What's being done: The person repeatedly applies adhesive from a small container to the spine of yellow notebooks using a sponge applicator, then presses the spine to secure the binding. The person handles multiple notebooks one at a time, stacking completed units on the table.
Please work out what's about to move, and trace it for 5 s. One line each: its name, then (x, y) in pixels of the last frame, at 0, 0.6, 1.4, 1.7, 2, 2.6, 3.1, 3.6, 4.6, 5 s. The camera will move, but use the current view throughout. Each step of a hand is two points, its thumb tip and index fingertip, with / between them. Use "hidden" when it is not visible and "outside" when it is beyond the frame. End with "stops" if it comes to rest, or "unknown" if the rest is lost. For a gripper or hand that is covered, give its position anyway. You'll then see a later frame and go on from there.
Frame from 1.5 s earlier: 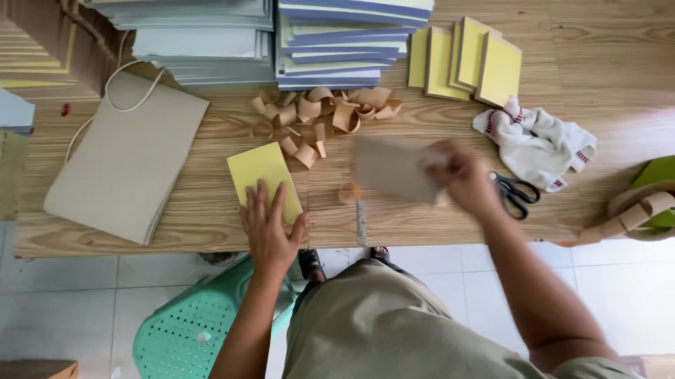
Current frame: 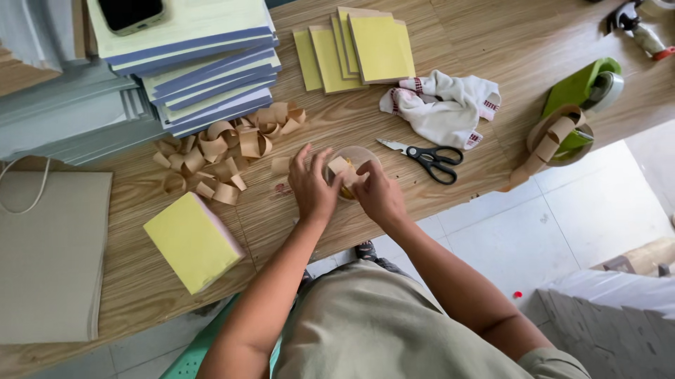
brown paper tape strip: (344, 172) (367, 195) (355, 176) (357, 189) (367, 198) (264, 255) (210, 285) (210, 284) (210, 283) (218, 275)
left hand: (344, 174)/(330, 149) (358, 197)/(366, 187) (352, 178)/(346, 150) (358, 204)/(358, 170) (357, 198)/(367, 189) (247, 266)/(239, 260) (187, 296)/(181, 296) (186, 294)/(180, 294) (185, 294)/(180, 294) (181, 283)/(173, 288)
right hand: (357, 187)/(361, 175) (377, 209)/(376, 195) (362, 190)/(369, 180) (363, 192)/(370, 180) (374, 208)/(377, 193) (289, 241)/(286, 227) (227, 268)/(229, 252) (227, 261)/(232, 246) (229, 262)/(233, 246) (235, 251)/(238, 240)

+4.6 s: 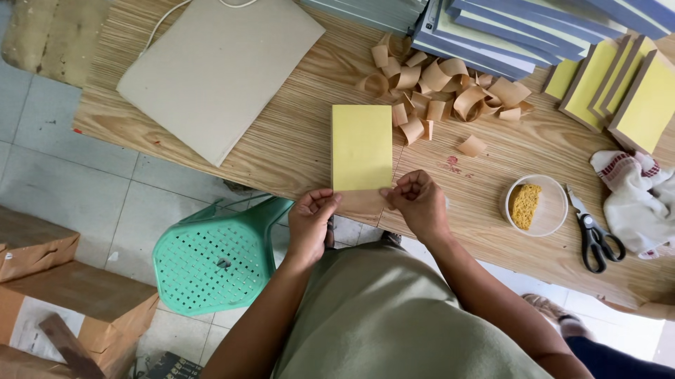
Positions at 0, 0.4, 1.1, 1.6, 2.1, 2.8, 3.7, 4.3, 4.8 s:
yellow notepad with cardboard back: (363, 148) (362, 150) (366, 170) (373, 170) (364, 183) (364, 188) (385, 182) (385, 186) (396, 192)
brown paper tape strip: (363, 201) (368, 198) (365, 214) (369, 208) (358, 133) hidden (386, 134) (369, 127) (359, 134)
left hand: (344, 196)/(334, 190) (349, 184)/(329, 181) (328, 215)/(336, 199) (366, 217)/(369, 209) (354, 143)/(350, 135) (355, 157)/(356, 136) (405, 171)/(384, 131) (385, 139)/(388, 138) (381, 154)/(387, 140)
right hand: (387, 194)/(400, 184) (390, 187)/(396, 178) (408, 206)/(397, 201) (390, 218)/(378, 214) (366, 142)/(369, 132) (355, 163)/(357, 135) (388, 208)/(391, 200) (411, 215)/(410, 191) (418, 211)/(416, 190)

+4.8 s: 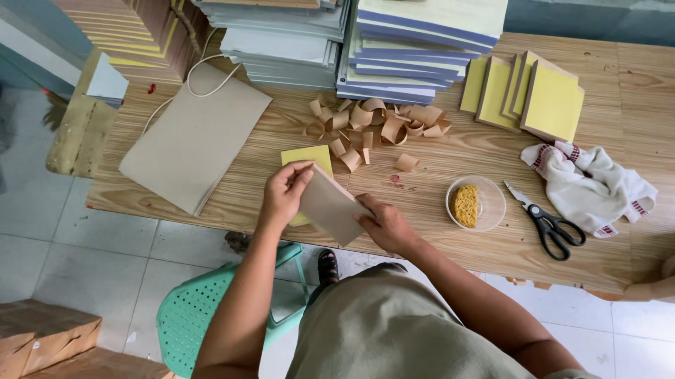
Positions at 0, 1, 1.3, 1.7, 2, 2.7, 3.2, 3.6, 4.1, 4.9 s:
yellow notepad with cardboard back: (332, 204) (587, 60) (545, 89) stops
brown paper tape strip: (307, 168) hidden hidden (542, 58) stops
brown paper tape strip: (406, 163) (406, 163) (406, 163) (406, 163) (389, 183) (457, 253) (457, 235) (457, 203) (458, 213) (485, 205)
left hand: (308, 174)/(311, 162) (347, 198)/(333, 166) (348, 196)/(334, 168) (346, 194)/(333, 167) (401, 194)/(388, 174) (463, 255)/(460, 248) (470, 220)/(467, 216) (469, 192)/(467, 187) (473, 229)/(483, 197) (507, 212)/(504, 208)
right hand: (359, 220)/(354, 202) (603, 76)/(618, 73) (508, 126)/(529, 108) (422, 166)/(411, 149) (398, 183)/(396, 175) (476, 260)/(480, 249) (470, 254)/(476, 239) (470, 212)/(469, 208) (471, 214)/(470, 211) (501, 212)/(534, 198)

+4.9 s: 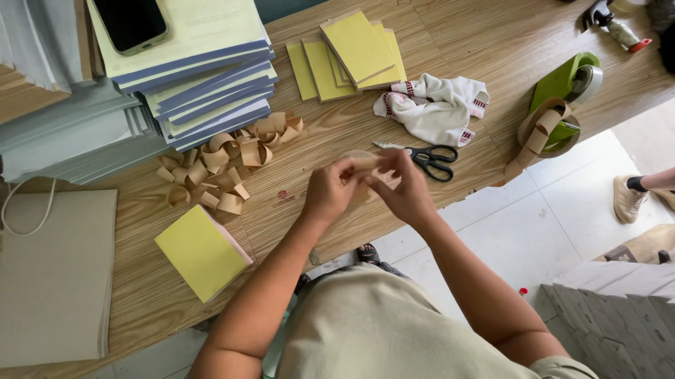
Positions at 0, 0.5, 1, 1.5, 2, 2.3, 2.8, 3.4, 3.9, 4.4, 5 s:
yellow notepad with cardboard back: (200, 253) (200, 253) (200, 253) (200, 253) (200, 253) (200, 253) (200, 253) (200, 253) (198, 257) (212, 261) (193, 298)
brown paper tape strip: (362, 174) (354, 184) (369, 199) (264, 262) (213, 295) (213, 295) (214, 294) (214, 294) (213, 294) (236, 292) (183, 306)
left hand: (372, 176)/(367, 174) (361, 205)/(352, 169) (358, 203)/(360, 189) (253, 269)/(251, 267) (200, 305)/(192, 303) (200, 306)/(194, 304) (204, 304)/(198, 302) (191, 304)/(194, 306) (192, 296)/(187, 300) (203, 329)/(180, 317) (179, 310)/(172, 297)
right hand: (365, 180)/(383, 154) (359, 190)/(365, 178) (379, 208)/(379, 191) (290, 247)/(288, 229) (237, 271)/(234, 261) (237, 272)/(237, 259) (233, 271)/(237, 258) (237, 260)/(238, 254) (228, 267)/(235, 255) (262, 276)/(250, 254) (205, 299)/(188, 286)

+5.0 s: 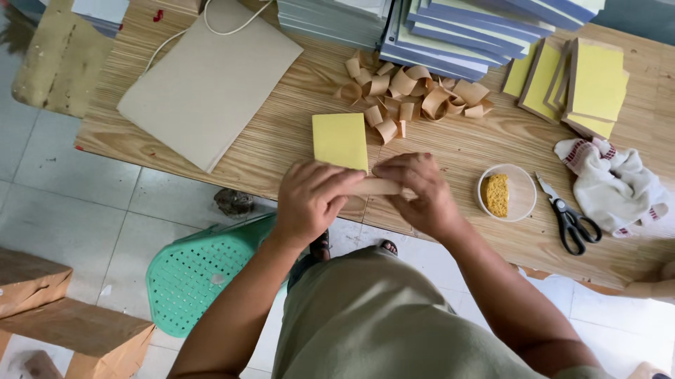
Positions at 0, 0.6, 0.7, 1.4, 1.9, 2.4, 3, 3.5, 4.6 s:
yellow notepad with cardboard back: (369, 186) (346, 184) (347, 184) (353, 187) (346, 185) (361, 183) (648, 59) (600, 83) (600, 83)
brown paper tape strip: (369, 186) (338, 145) (338, 146) (335, 147) (333, 147) hidden hidden (638, 44) (638, 44)
brown paper tape strip: hidden hidden hidden hidden hidden hidden (426, 124) (468, 147) (522, 198)
left hand: (352, 186)/(361, 172) (332, 147)/(330, 139) (333, 149)/(328, 140) (351, 174)/(332, 140) (342, 189)/(307, 148) (341, 188)/(301, 145) (404, 149)/(421, 128) (468, 153)/(467, 150) (520, 186)/(509, 183)
right hand: (377, 194)/(377, 174) (341, 150)/(340, 137) (340, 151)/(344, 137) (351, 169)/(358, 139) (359, 203)/(373, 190) (386, 188)/(393, 191) (656, 96)/(673, 56) (501, 186)/(519, 163) (531, 213)/(524, 227)

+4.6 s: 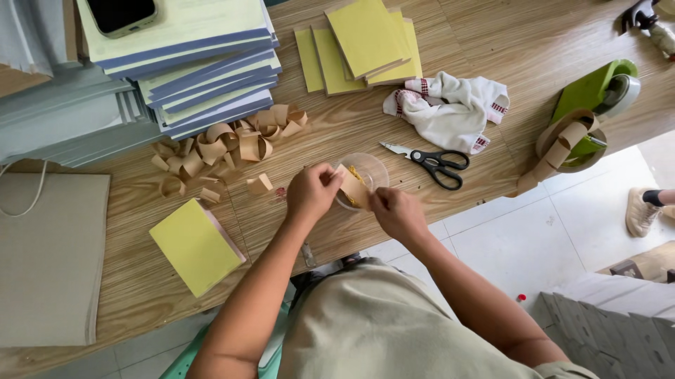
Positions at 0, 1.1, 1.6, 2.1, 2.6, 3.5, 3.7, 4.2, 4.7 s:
brown paper tape strip: (354, 187) (379, 204) (359, 182) (358, 190) (368, 203) (219, 294) (209, 289) (214, 285) (216, 282)
left hand: (345, 179)/(336, 181) (367, 202)/(373, 196) (367, 182)/(356, 188) (356, 227)/(355, 174) (357, 207)/(359, 190) (196, 307)/(198, 306) (185, 300)/(183, 299) (191, 295)/(184, 298) (192, 292)/(190, 296)
right hand: (368, 196)/(374, 209) (385, 209)/(402, 218) (371, 196)/(380, 181) (365, 203)/(373, 191) (373, 214)/(379, 200) (240, 278)/(241, 264) (232, 270)/(237, 256) (232, 267)/(239, 254) (237, 266)/(241, 254)

